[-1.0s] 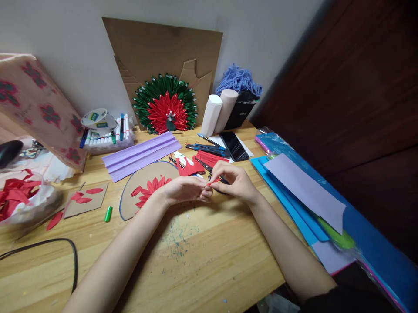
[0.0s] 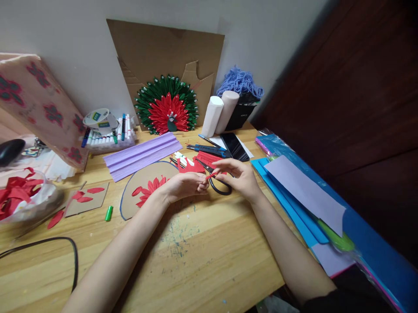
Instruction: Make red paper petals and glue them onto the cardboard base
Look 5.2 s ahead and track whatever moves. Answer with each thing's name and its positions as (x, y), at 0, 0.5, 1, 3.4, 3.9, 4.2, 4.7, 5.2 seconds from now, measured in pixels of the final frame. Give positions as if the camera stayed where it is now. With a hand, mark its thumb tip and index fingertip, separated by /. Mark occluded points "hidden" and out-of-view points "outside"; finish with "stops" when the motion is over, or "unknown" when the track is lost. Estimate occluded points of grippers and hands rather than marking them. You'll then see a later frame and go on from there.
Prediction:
red paper petal: (210, 177) (210, 175) (210, 172) (163, 191) hidden hidden hidden hidden
paper cup with green contents: hidden hidden hidden outside (113, 226) (124, 214) (95, 174) (94, 171)
left hand: (205, 181)/(203, 185) (211, 180)/(208, 185) (213, 177)/(211, 183) outside (78, 210)/(88, 213) (73, 212)/(95, 205) (48, 226)/(71, 220) (57, 227)/(72, 221)
right hand: (214, 176)/(212, 168) (211, 173)/(211, 169) (211, 171)/(211, 167) (166, 187)/(169, 185) (80, 290)/(40, 217) (87, 245)/(48, 218) (78, 187)/(64, 166) (79, 180)/(61, 159)

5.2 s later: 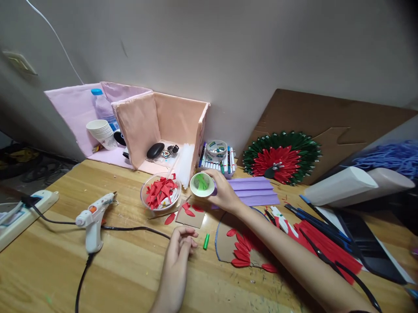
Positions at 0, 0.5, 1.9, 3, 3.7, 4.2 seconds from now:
red paper petal: hidden hidden (281, 259) (284, 256) (280, 246) (275, 240)
paper cup with green contents: (202, 185) (205, 206) (203, 177) stops
left hand: (191, 235)/(195, 232) (225, 216)/(216, 216) (228, 262)/(232, 253) (280, 296)/(284, 273) (277, 295)/(279, 269) (276, 296)/(278, 268)
right hand: (201, 194)/(201, 174) (213, 214)/(207, 197) (265, 219)/(259, 211) (276, 253)/(272, 249) (282, 243)/(277, 242) (278, 237)/(273, 235)

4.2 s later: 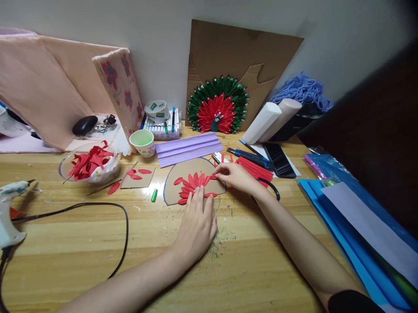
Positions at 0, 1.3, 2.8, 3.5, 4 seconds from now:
right hand: (216, 176)/(213, 176) (212, 182)/(211, 177) (219, 195)/(207, 189) stops

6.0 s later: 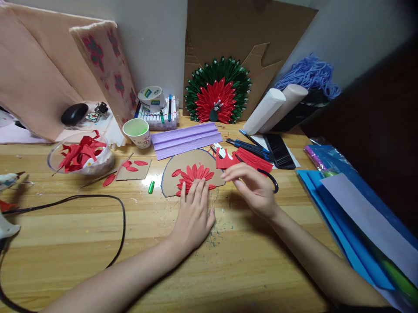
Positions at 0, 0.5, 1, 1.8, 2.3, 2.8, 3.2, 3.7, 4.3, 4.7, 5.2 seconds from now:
red paper petal: (209, 176) (209, 176) (209, 176) (209, 176) (210, 173) (210, 171) (192, 147) (176, 136) (175, 134) (174, 133) (171, 131)
white hot glue gun: (5, 185) (5, 185) (5, 185) (140, 195) (281, 188) (271, 191) (245, 193) (237, 191) (234, 188) (234, 187) (238, 187)
left hand: (212, 206)/(210, 185) (206, 211)/(208, 190) (4, 239)/outside (136, 238)/(137, 229) (213, 171)/(208, 173) (213, 170)/(207, 173) (195, 143)/(189, 151) (177, 130)/(175, 138) (173, 129)/(173, 136) (172, 128)/(172, 134) (169, 126)/(169, 131)

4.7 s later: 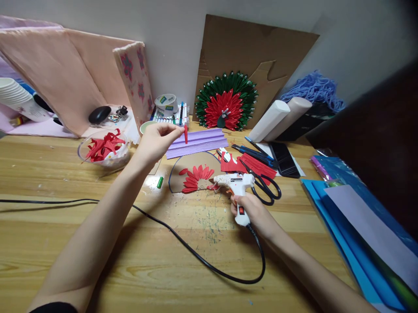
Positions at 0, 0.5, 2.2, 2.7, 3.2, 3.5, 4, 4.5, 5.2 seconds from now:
red paper petal: (185, 134) (183, 132) outside (173, 167) (228, 171) (230, 167) (233, 165) (236, 165) (237, 165)
white hot glue gun: (237, 186) (241, 186) hidden (63, 163) stops
left hand: (185, 129)/(184, 134) (183, 126)/(182, 131) outside (176, 170)/(171, 174) (220, 164)/(218, 163) (225, 173)/(226, 166) (225, 170)/(232, 169) (227, 170)/(237, 167) (232, 168)/(237, 166)

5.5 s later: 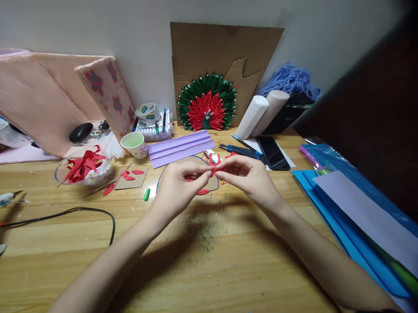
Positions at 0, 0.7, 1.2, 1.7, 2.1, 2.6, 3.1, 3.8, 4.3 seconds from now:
right hand: (214, 174)/(216, 169) (217, 172)/(217, 168) (218, 174)/(218, 167) (220, 173)/(220, 168) (219, 173)/(219, 169) (220, 171)/(223, 165) (221, 171)/(221, 167) stops

